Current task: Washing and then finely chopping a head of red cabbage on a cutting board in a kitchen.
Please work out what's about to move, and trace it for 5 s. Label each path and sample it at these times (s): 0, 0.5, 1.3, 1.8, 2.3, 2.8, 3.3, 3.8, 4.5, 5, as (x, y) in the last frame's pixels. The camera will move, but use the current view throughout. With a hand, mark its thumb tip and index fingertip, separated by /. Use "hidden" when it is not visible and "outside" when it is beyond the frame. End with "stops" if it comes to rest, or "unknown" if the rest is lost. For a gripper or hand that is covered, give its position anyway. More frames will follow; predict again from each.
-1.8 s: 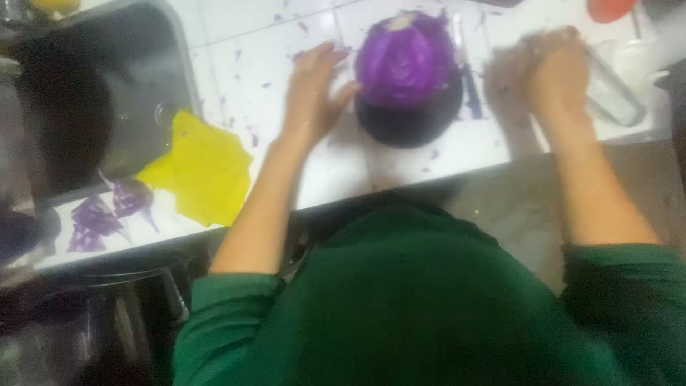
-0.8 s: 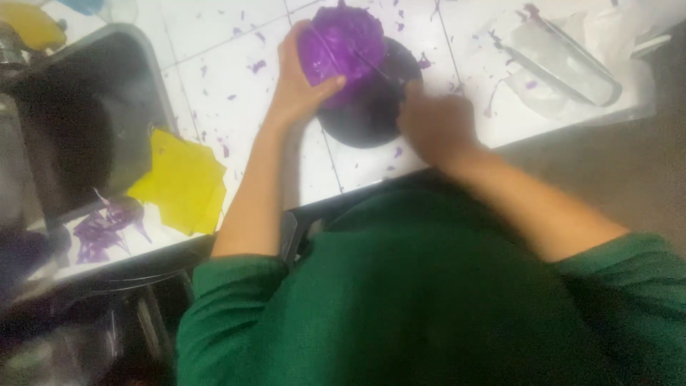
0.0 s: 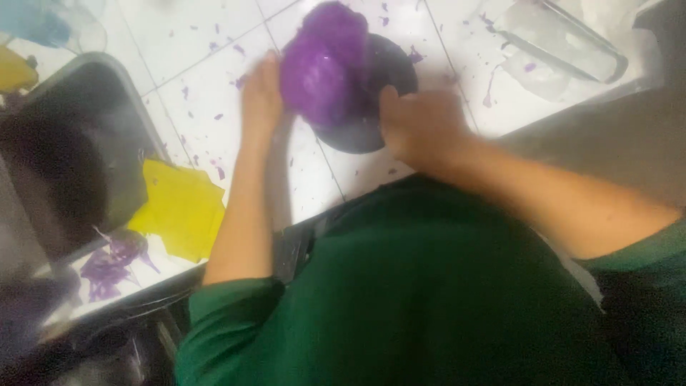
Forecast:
red cabbage with white core: (325, 66) (333, 63) (326, 63) (310, 81) (307, 92) (314, 66) (314, 100) (320, 98) (326, 97) (330, 97)
red cabbage half: hidden hidden (350, 12) outside outside stops
black-handled kitchen knife: hidden hidden (398, 38) hidden hidden hidden (352, 72) (342, 83) (350, 84) (358, 92)
left hand: (265, 51)/(278, 50) (335, 58)/(333, 15) (337, 90)/(283, 23) (316, 107)/(248, 58) (304, 105)/(271, 79) (324, 76)/(270, 33) (323, 127)/(280, 77) (335, 128)/(302, 83) (333, 125)/(302, 76) (334, 125)/(300, 73)
right hand: (397, 116)/(401, 111) (376, 110)/(380, 102) (396, 57)/(403, 19) outside unknown

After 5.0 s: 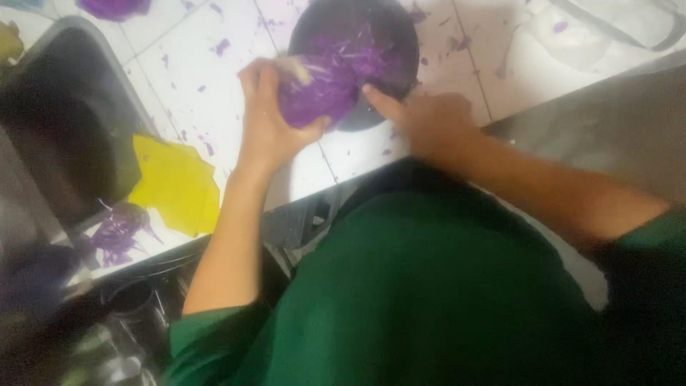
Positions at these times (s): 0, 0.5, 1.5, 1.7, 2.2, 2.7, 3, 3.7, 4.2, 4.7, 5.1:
red cabbage with white core: (315, 92) (313, 88) (310, 91) (308, 91) (316, 96) (305, 86) (300, 85) (298, 84) (306, 88) (319, 92) (316, 84)
black-handled kitchen knife: (352, 78) (350, 72) (342, 70) (344, 77) (351, 84) (322, 49) (355, 76) (330, 65) (358, 69) (353, 69) (341, 66)
left hand: (324, 122)/(280, 65) (324, 120)/(277, 61) (323, 122)/(281, 69) (323, 122)/(280, 68) (327, 124)/(277, 66) (327, 118)/(286, 75) (324, 119)/(289, 74) (327, 118)/(292, 73) (330, 123)/(275, 65) (319, 100)/(287, 46) (318, 96)/(285, 43)
right hand: (394, 118)/(373, 77) (393, 117)/(371, 83) (385, 113)/(364, 80) (391, 120)/(375, 88) (386, 134)/(368, 86) (366, 87)/(350, 53) (388, 109)/(369, 77) (363, 101)/(346, 57) (394, 111)/(382, 80) (376, 108)/(363, 82) (370, 106)/(356, 76)

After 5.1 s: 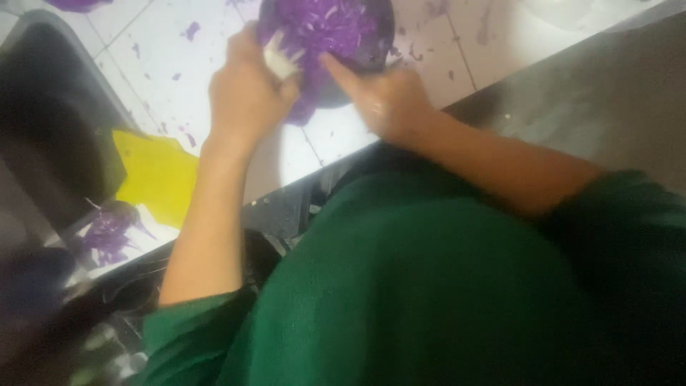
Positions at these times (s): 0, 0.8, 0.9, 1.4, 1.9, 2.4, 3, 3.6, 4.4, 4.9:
black-handled kitchen knife: (315, 49) (311, 40) (325, 58) (316, 39) (299, 29) (297, 23) (293, 31) (307, 44) (329, 68) (327, 65)
left hand: (295, 82)/(256, 29) (295, 80)/(259, 29) (296, 78)/(260, 28) (296, 78)/(258, 30) (295, 79)/(257, 31) (295, 76)/(256, 31) (294, 74)/(254, 30) (290, 72)/(255, 31) stops
right hand: (349, 90)/(332, 58) (356, 94)/(340, 64) (355, 96)/(338, 61) (358, 89)/(342, 55) (341, 77)/(325, 40) (332, 66)/(315, 25) (331, 67)/(314, 29) (335, 83)/(317, 50) (357, 97)/(337, 70) (358, 99)/(338, 65)

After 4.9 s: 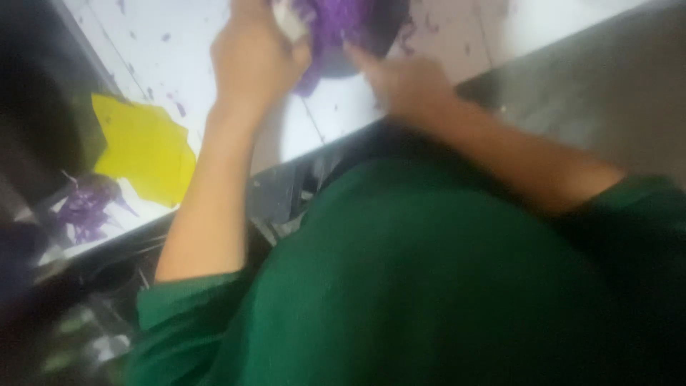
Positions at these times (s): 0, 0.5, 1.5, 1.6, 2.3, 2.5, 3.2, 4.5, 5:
red cabbage with white core: (299, 38) (293, 43) (294, 40) (297, 40) (294, 38) (290, 42) (282, 53) (287, 46) (286, 45)
black-handled kitchen knife: (336, 36) (330, 48) (332, 50) (343, 61) (344, 59) (350, 60) (341, 23) (341, 46) (327, 41)
left hand: (298, 36)/outside (297, 40)/(268, 14) (298, 38)/(269, 14) (301, 38)/(272, 17) (299, 35)/(271, 19) (293, 43)/(255, 7) (282, 70)/(229, 2) (291, 66)/outside (289, 66)/outside
right hand: (367, 75)/(347, 37) (371, 79)/(351, 45) (363, 88)/(347, 52) (377, 103)/(361, 66) (384, 99)/(370, 65) (388, 102)/(378, 68) (389, 81)/(379, 36) (379, 89)/(359, 50) (355, 84)/(340, 53)

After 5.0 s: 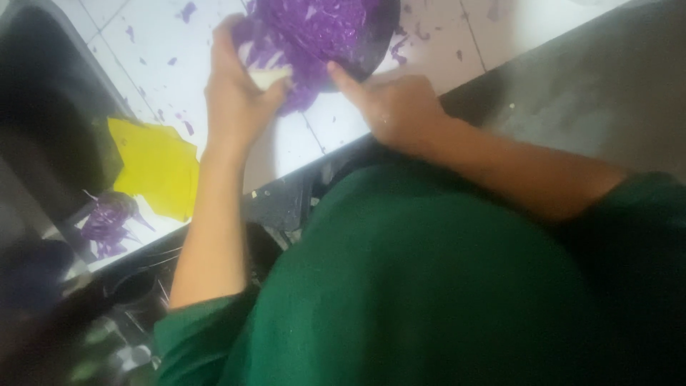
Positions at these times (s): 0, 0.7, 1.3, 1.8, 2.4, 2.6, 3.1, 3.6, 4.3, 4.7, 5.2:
red cabbage with white core: (279, 62) (278, 64) (277, 62) (275, 64) (261, 80) (250, 76) (277, 67) (293, 73) stops
black-handled kitchen knife: (318, 56) (298, 37) (282, 29) (324, 63) (337, 74) (345, 37) (314, 39) (316, 60) (319, 54) (329, 51) (324, 62)
left hand: (284, 82)/(239, 17) (285, 84)/(238, 19) (284, 85)/(243, 20) (284, 84)/(238, 21) (271, 104)/(219, 47) (265, 106)/(202, 55) (282, 95)/(225, 27) (293, 93)/(247, 32) stops
right hand: (349, 95)/(332, 67) (342, 82)/(316, 49) (331, 70)/(306, 35) (362, 94)/(340, 65) (391, 105)/(370, 78) (393, 94)/(375, 56) (371, 88)/(342, 43) (355, 107)/(336, 69) (371, 100)/(349, 60) (374, 98)/(353, 59) (377, 99)/(355, 60)

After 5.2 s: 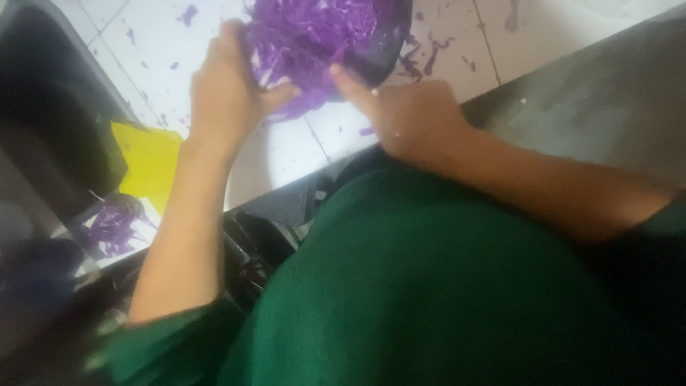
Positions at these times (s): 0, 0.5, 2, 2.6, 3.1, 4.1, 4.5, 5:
red cabbage with white core: (290, 66) (289, 65) (289, 67) (282, 65) (289, 65) (290, 63) (288, 64) (238, 81)
black-handled kitchen knife: (322, 58) (313, 36) (295, 30) (283, 44) (320, 62) (321, 52) (328, 55) (402, 43)
left hand: (293, 87)/(244, 29) (294, 89)/(247, 25) (294, 88)/(246, 24) (292, 83)/(241, 22) (293, 82)/(245, 22) (288, 82)/(245, 26) (287, 83)/(242, 29) (251, 106)/(195, 63)
right hand: (375, 96)/(353, 56) (350, 85)/(327, 43) (353, 86)/(326, 40) (322, 88)/(305, 51) (350, 102)/(333, 63) (365, 97)/(347, 63) (362, 91)/(345, 56) (410, 77)/(407, 20)

